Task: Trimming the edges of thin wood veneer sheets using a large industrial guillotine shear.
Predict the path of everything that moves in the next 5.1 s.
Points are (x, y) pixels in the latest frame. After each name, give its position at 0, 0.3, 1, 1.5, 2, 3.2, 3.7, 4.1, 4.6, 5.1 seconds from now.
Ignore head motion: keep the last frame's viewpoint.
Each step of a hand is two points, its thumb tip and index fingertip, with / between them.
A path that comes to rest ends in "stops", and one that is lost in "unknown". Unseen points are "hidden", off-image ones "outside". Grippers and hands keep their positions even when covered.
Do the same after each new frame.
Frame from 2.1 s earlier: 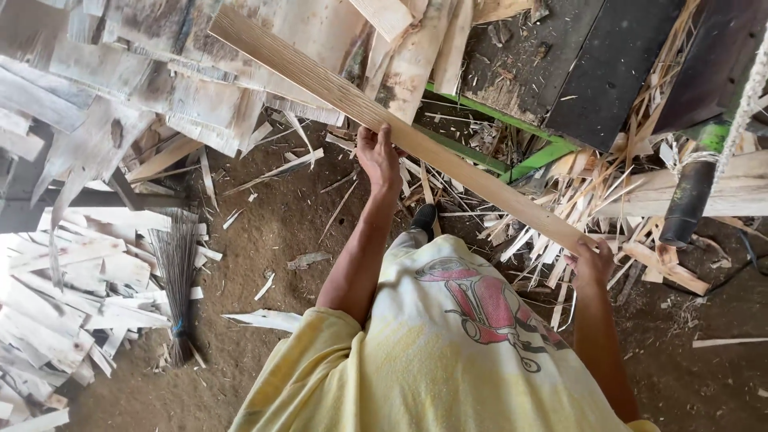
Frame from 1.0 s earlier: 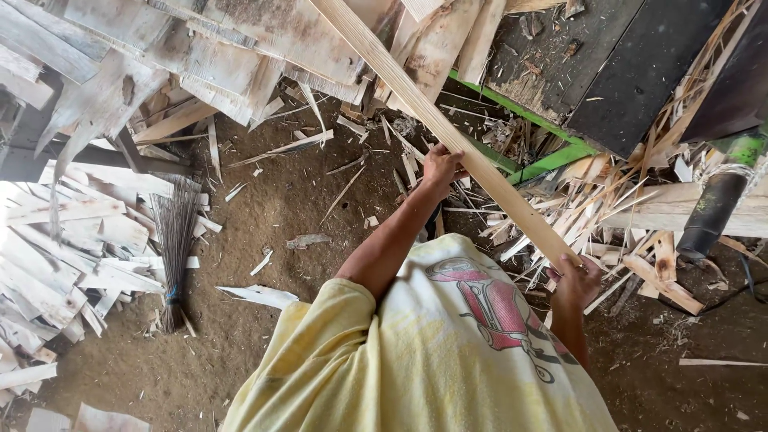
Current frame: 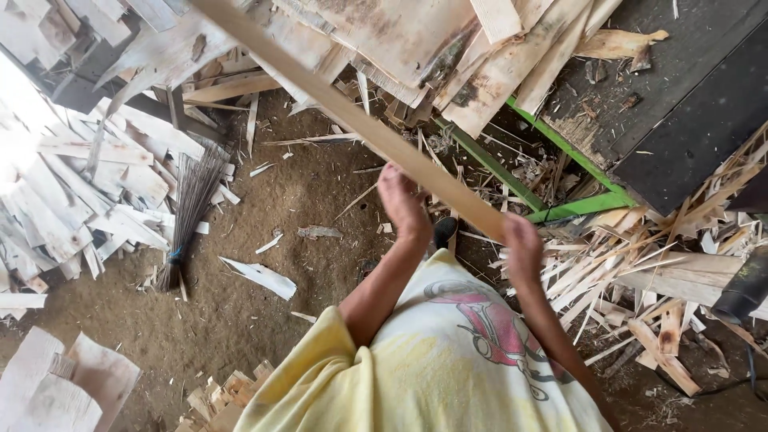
long narrow tan veneer strip: (342, 108) (164, 131) (164, 131) (164, 131) (164, 131) (164, 131) (164, 131) (164, 131) (164, 131) hidden
wider pale veneer strip: (496, 17) (496, 17) (496, 17) (496, 17) (496, 17) (365, 115) (355, 197) (253, 172) (184, 104) (100, 29)
left hand: (394, 168)/(397, 164) (421, 200)/(427, 201) (464, 225)/(464, 228) (455, 222)/(457, 224) (477, 85)/(464, 88) (306, 122)/(340, 114) (278, 157)/(284, 154) (167, 137)/(174, 136) (80, 58)/(89, 58) outside
right hand: (510, 223)/(507, 217) (448, 183)/(447, 170) (473, 260)/(473, 257) (468, 274)/(470, 267) (495, 274)/(493, 269) (415, 171)/(409, 151) (316, 180)/(311, 160) (239, 147)/(230, 133) (227, 122)/(228, 120) (43, 17)/outside

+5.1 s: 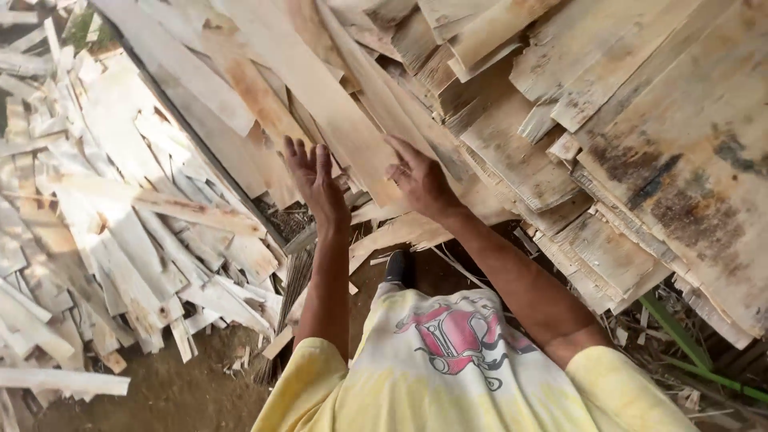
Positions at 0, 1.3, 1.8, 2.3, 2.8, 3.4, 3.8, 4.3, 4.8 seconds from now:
large stained veneer sheet with a hole: (690, 168) outside outside outside (723, 135) (668, 131) (666, 132) outside outside
narrow veneer piece with dark knots: outside outside outside outside outside (686, 228) (728, 249) (766, 193) outside
left hand: (328, 150)/(296, 138) (569, 151)/(554, 116) (574, 127)/(567, 130) (610, 89)/(614, 97) (499, 99)/(504, 101) (472, 113)/(467, 111) (466, 105)/(462, 105) (528, 153)/(532, 156) (570, 199)/(602, 169)
right hand: (385, 170)/(385, 138) (605, 260)/(655, 252) (594, 261)/(642, 250) (615, 266)/(653, 253) (629, 309)/(668, 340) (632, 269)/(681, 283) (675, 303)/(678, 297) (709, 255)/(720, 239) outside

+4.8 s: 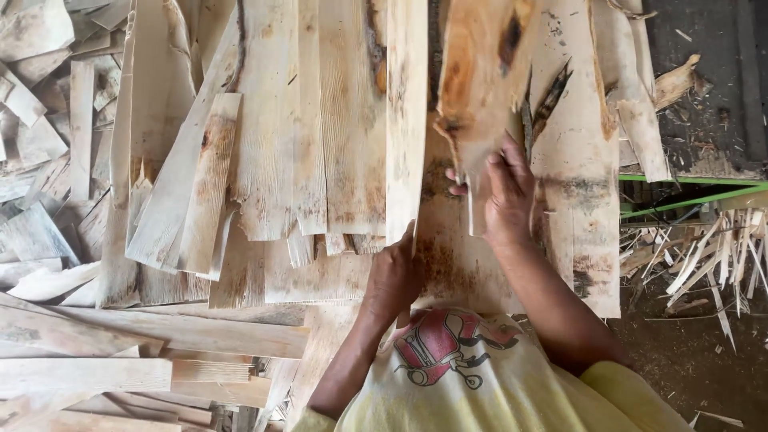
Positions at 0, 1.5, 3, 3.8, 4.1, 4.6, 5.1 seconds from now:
large stained veneer sheet with a hole: (534, 192) (487, 157) (448, 213) (438, 218) (438, 215) (442, 210) (449, 209)
narrow veneer piece with dark knots: (486, 72) (339, 117) hidden hidden hidden hidden hidden
curved mossy bark strip: (418, 53) (418, 53) (418, 53) (403, 114) (405, 113) (408, 110) (413, 94)
left hand: (413, 258)/(406, 220) (403, 261)/(399, 236) (331, 298)/(321, 303) (341, 303)/(324, 309) (341, 303)/(324, 310) (340, 296)/(320, 302) (340, 294)/(322, 299)
right hand: (493, 158)/(497, 128) (506, 94)/(512, 90) unknown

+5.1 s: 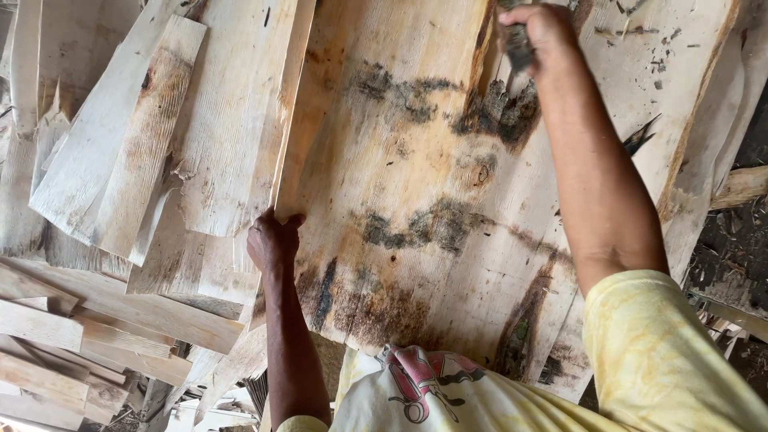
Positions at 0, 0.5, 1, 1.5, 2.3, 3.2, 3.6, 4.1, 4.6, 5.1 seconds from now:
large stained veneer sheet with a hole: (462, 180) (461, 176) (449, 173) (445, 176) (456, 174) (459, 165) (459, 170) (456, 174) (457, 181) (463, 174)
curved mossy bark strip: (516, 30) (643, 64) (475, 67) (476, 72) (514, 73) hidden hidden hidden hidden outside
thin brown bark sliver: (545, 48) (545, 48) (545, 48) (545, 48) (545, 48) (546, 24) (555, 26) (541, 91) (491, 128) (529, 202)
left hand: (302, 219)/(279, 214) (300, 222)/(279, 218) (297, 222)/(277, 217) (298, 225)/(278, 221) (298, 222)/(273, 219) (303, 214)/(275, 208) (305, 212)/(276, 207) (306, 210)/(277, 205) (305, 207)/(278, 203) (298, 199)/(279, 190)
right hand: (508, 16)/(512, 14) (634, 65)/(647, 58) (466, 99)/(473, 76) (468, 105)/(488, 92) (496, 121)/(511, 94) (516, 68)/(563, 36) (526, 73)/(556, 22) (567, 71)/(589, 38) (470, 147)/(487, 156) (538, 286)/(601, 278)

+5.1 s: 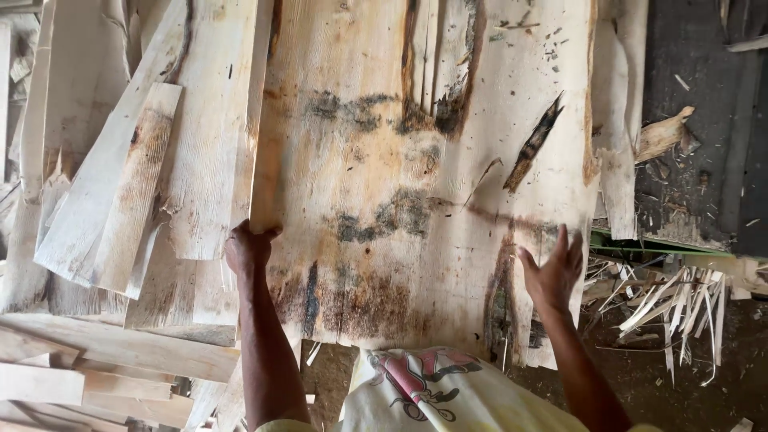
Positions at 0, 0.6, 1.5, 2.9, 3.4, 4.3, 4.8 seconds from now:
large stained veneer sheet with a hole: (420, 174) (317, 244) (357, 264) (620, 144) (659, 106) (603, 96) (614, 102)
curved mossy bark strip: (746, 46) (746, 46) (746, 46) (746, 46) (746, 46) outside outside
left hand: (279, 233)/(259, 230) (184, 333)/(185, 309) unknown
right hand: (515, 251)/(566, 226) (449, 354)/(493, 322) (302, 402)/(296, 373) (736, 375)/(723, 359) outside outside outside

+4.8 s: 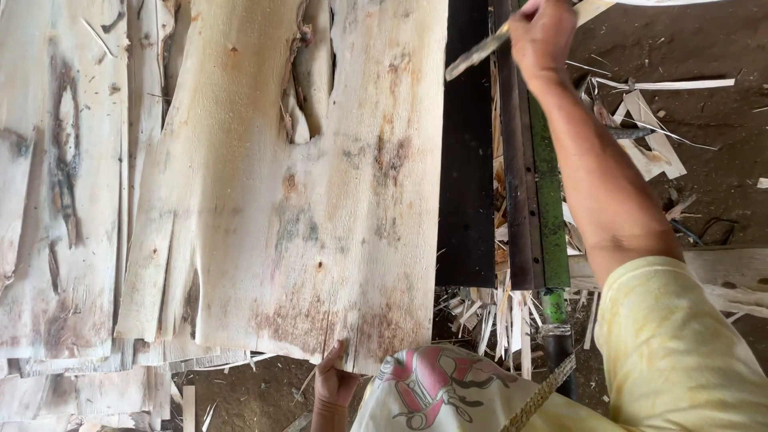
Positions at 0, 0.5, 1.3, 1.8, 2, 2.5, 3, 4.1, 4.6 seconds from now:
large stained veneer sheet with a hole: (300, 180) (312, 180) (310, 205) (312, 196) (306, 197) (294, 215) (305, 194) (326, 192) (325, 193)
green shear blade lever with black handle: (558, 342) (558, 342) (558, 342) (558, 342) (558, 342) (512, 309) (506, 304) (507, 299) (496, 313)
left hand: (337, 345)/(349, 338) (374, 335)/(389, 333) (374, 367)/(387, 373) (340, 359)/(349, 356) (339, 366)/(340, 371) (314, 381)/(328, 391) (330, 357)/(340, 355) (352, 363)/(357, 357) (332, 365)/(357, 354)

